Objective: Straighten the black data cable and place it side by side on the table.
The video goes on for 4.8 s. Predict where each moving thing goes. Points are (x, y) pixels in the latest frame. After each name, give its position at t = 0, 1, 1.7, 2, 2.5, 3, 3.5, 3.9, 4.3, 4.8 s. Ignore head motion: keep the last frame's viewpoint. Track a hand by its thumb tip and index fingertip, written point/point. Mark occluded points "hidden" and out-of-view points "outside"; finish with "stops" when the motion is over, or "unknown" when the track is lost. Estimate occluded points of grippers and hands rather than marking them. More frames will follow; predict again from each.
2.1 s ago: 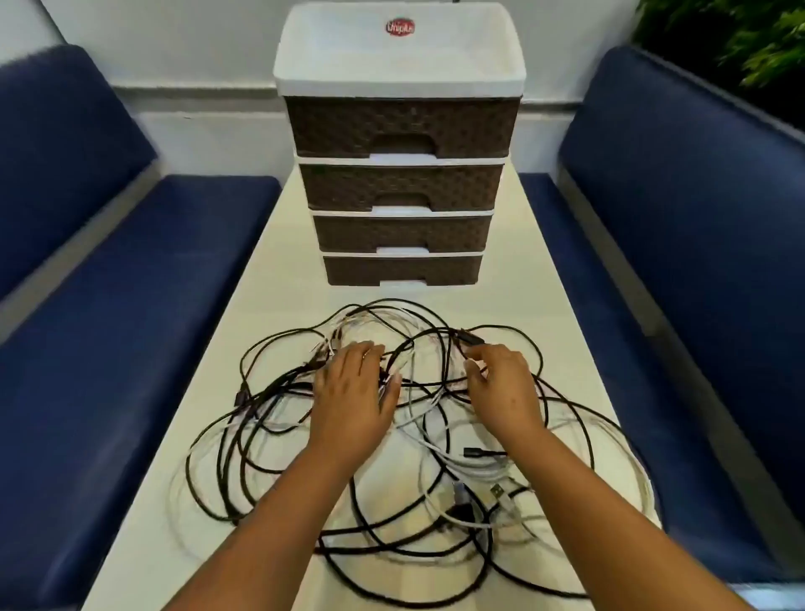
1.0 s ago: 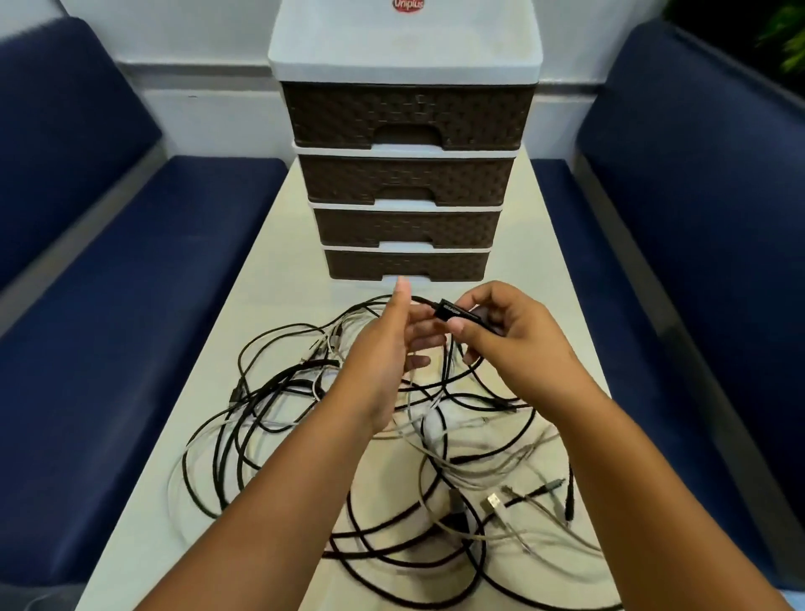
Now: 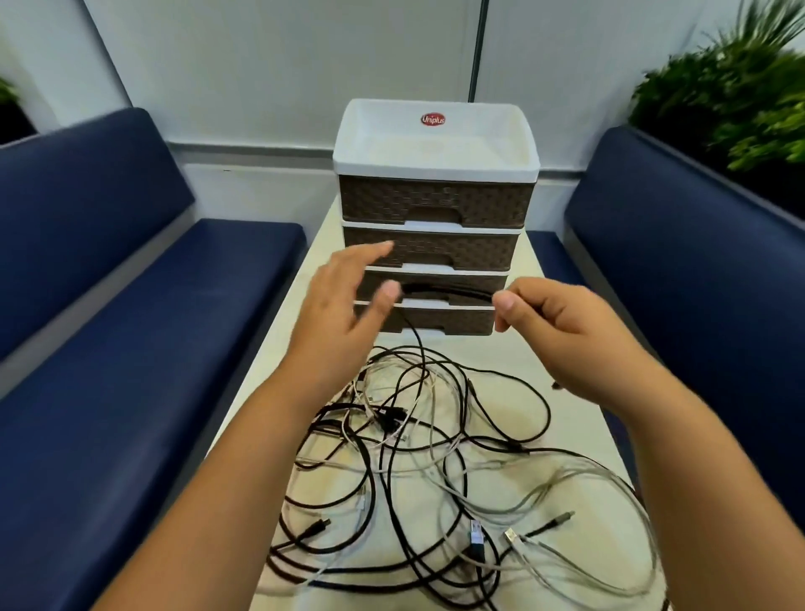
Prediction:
black multi-head charging cable: (409, 291) (285, 368) (233, 315) (287, 232) (339, 251) (273, 212) (276, 245) (339, 291) (277, 253) (272, 380)
left hand: (394, 283)/(397, 250) (239, 290)/(263, 308) (184, 288)/(192, 294) (283, 295)/(285, 300) (357, 250)/(351, 261) (298, 201)/(288, 210) (304, 229)/(296, 240) (377, 263)/(373, 279) (347, 200)/(344, 217) (349, 342)/(346, 379)
right hand: (493, 293)/(498, 333) (421, 411)/(414, 404) (393, 314)/(387, 310) (383, 218)/(375, 209) (410, 290)/(406, 277) (410, 351)/(415, 377) (475, 178)/(452, 214) (483, 137)/(451, 173) (634, 163)/(516, 248) (455, 351)/(436, 353)

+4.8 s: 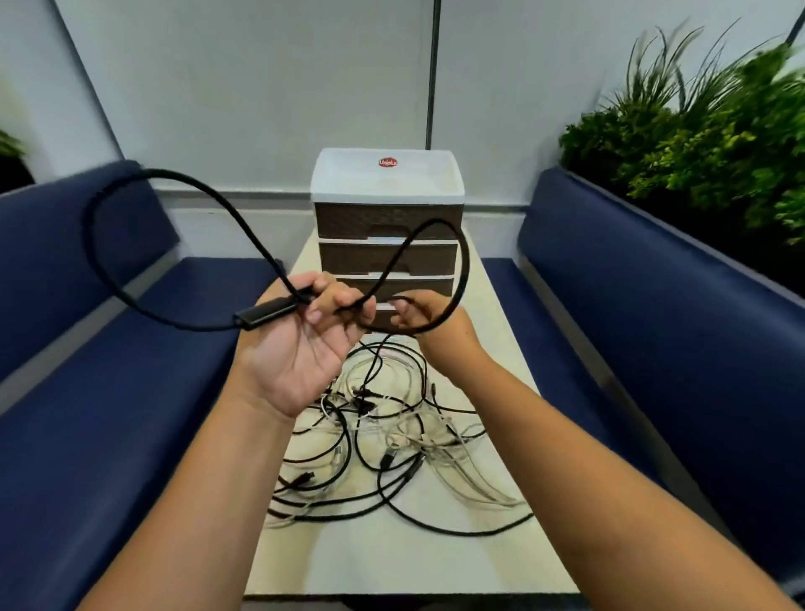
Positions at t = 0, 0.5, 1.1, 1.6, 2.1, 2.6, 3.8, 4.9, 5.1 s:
black multi-head charging cable: (274, 310) (301, 510) outside (514, 590) (341, 584) (251, 478) (222, 428) (200, 402) (197, 409)
black multi-head charging cable: hidden hidden hidden hidden hidden (342, 400) (252, 377) (227, 393) (251, 373)
left hand: (321, 272)/(319, 286) (373, 452)/(360, 467) (502, 605)/outside (433, 556)/(464, 555) (257, 414)/(279, 429) (191, 335)/(210, 353) (256, 329)/(278, 359) (195, 284)/(198, 293) (196, 294)/(194, 304)
right hand: (400, 306)/(386, 308) (485, 489)/(455, 486) (455, 483)/(449, 516) (494, 476)/(498, 520) outside (304, 496)/(293, 512) (252, 377)/(252, 364) (300, 435)/(298, 434) (342, 360)/(341, 361)

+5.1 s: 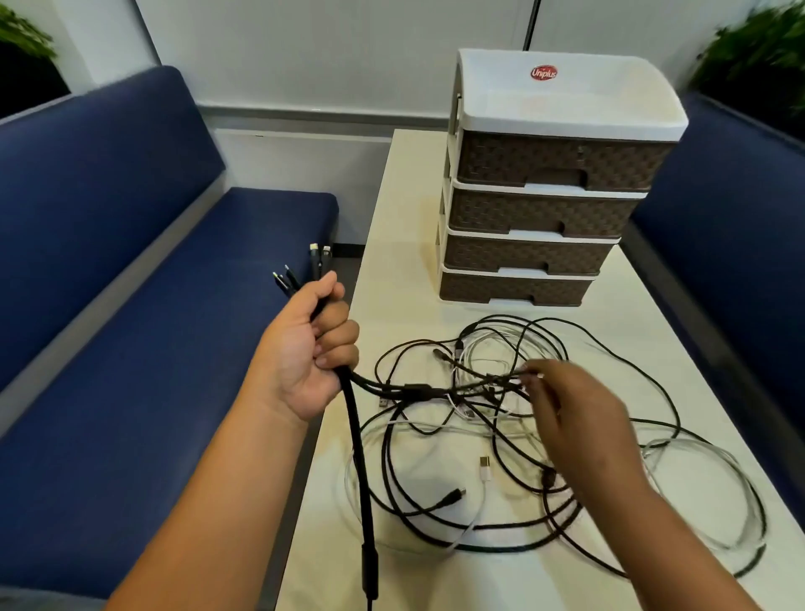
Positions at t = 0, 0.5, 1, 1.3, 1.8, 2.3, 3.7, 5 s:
black multi-head charging cable: (357, 447) (405, 448) (422, 422) (396, 413) (450, 450) (473, 428) outside outside
black multi-head charging cable: (416, 393) (486, 393) (499, 397) (463, 376) (510, 438) (516, 425) outside outside
left hand: (332, 277)/(336, 295) (462, 312)/(469, 293) (460, 229)/(480, 249) (418, 255)/(426, 229) (507, 303)/(521, 322) (532, 222)/(552, 250) outside outside
right hand: (528, 375)/(520, 372) (527, 245)/(516, 215) (443, 385)/(438, 366) (476, 324)/(467, 324) (583, 175)/(566, 162) (514, 323)/(498, 331) outside outside

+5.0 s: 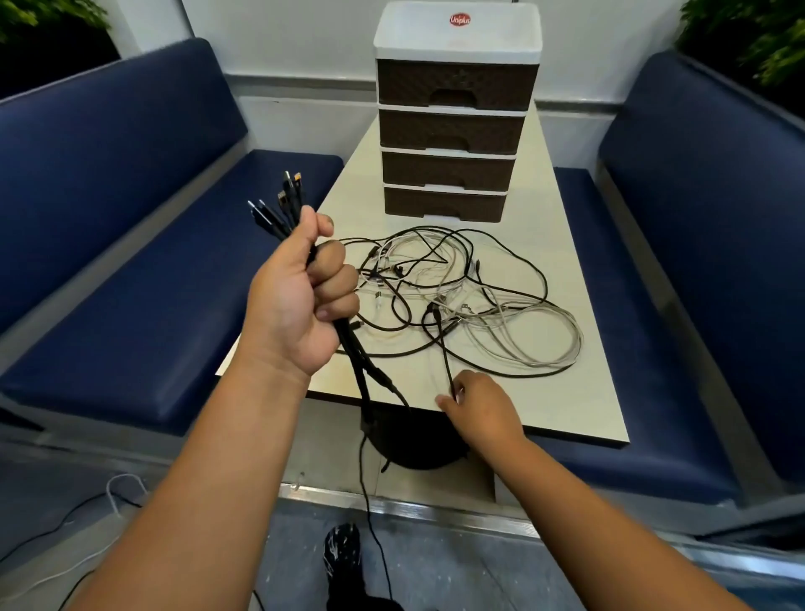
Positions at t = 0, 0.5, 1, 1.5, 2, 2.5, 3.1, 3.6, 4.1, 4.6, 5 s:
black multi-head charging cable: (353, 359) (361, 368) (355, 330) (320, 285) (318, 288) (322, 276) (310, 258) (264, 243) (297, 261) (304, 219) (291, 204)
black multi-head charging cable: (380, 377) (391, 418) (374, 364) (340, 297) (332, 298) (332, 290) (318, 272) (277, 248) (305, 266) (311, 226) (299, 213)
thick black data cable: (390, 346) (390, 346) (390, 346) (390, 346) (376, 327) (358, 297) (346, 302) (352, 304) (398, 218) (414, 320) (408, 342)
left hand: (310, 212)/(325, 236) (342, 228)/(354, 254) (312, 204)/(309, 242) (279, 189)/(281, 208) (306, 210)/(296, 221) (324, 185)/(336, 212) (308, 172)/(309, 192) (242, 134)/(242, 162) (358, 180)/(354, 180) (358, 120)/(366, 142) (344, 110)/(355, 103)
right hand: (438, 391)/(453, 393) (440, 482)/(418, 466) (364, 383)/(388, 420) (376, 303)/(367, 329) (342, 292)/(353, 301) (327, 257)/(317, 246) (323, 272)/(317, 270) (398, 281)/(389, 275) (331, 83)/(318, 68) (360, 236)/(368, 227) (377, 183)/(373, 189)

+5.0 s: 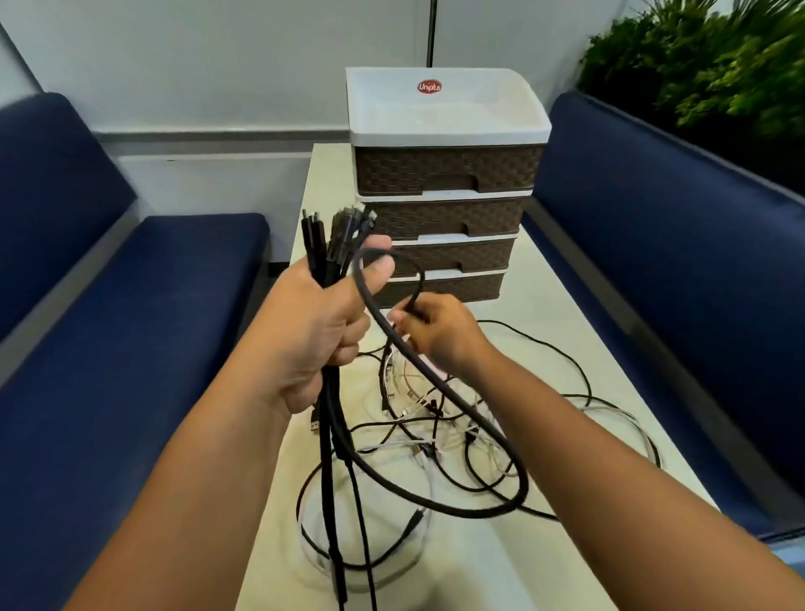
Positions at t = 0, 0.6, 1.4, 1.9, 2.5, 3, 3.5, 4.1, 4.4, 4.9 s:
black multi-head charging cable: (324, 428) (357, 468) outside outside outside outside outside (484, 523) (453, 485) (491, 484)
black multi-head charging cable: (342, 441) (376, 485) outside outside outside outside outside (506, 546) (472, 513) (507, 513)
thick black data cable: (472, 510) (581, 485) outside outside (581, 559) (541, 549) (447, 552) (439, 499) (421, 484) (459, 494)
black USB cable: (554, 522) (554, 522) (554, 522) (554, 522) (554, 522) (554, 522) (554, 522) (554, 522) (524, 484) (552, 380)
left hand: (386, 265)/(393, 246) (380, 282)/(407, 293) (712, 427)/(740, 558) outside outside (683, 582)/outside (498, 538)/outside (412, 360)/(432, 422) (429, 341)/(450, 359) (478, 323)/(520, 368)
right hand: (395, 313)/(392, 322) (512, 200)/(492, 199) (729, 492)/(757, 527) outside outside outside outside (506, 506)/(510, 491) (522, 488)/(524, 500) (548, 378)/(548, 387)

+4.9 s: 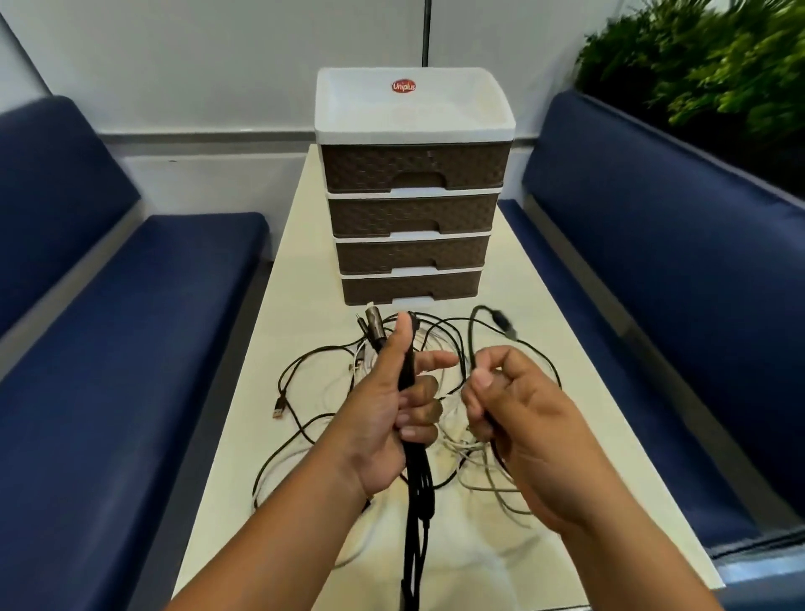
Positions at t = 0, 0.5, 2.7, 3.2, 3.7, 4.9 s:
black multi-head charging cable: (414, 472) (430, 474) (336, 465) (284, 447) (320, 457) outside
black multi-head charging cable: (426, 500) (438, 494) (346, 496) (298, 471) (336, 485) outside
thick black data cable: (418, 488) (433, 487) (340, 482) (290, 459) (326, 472) outside
black USB cable: (478, 372) (441, 421) (321, 444) (320, 389) (344, 369) outside
left hand: (408, 316)/(455, 360) (430, 336)/(433, 387) (367, 407)/(351, 380) (306, 383)/(295, 347) (333, 389)/(318, 346) (521, 523)/(592, 480)
right hand: (474, 369)/(473, 379) (439, 426)/(443, 437) (377, 331)/(339, 314) (417, 258)/(406, 256) (478, 262)/(480, 275) (615, 591)/outside

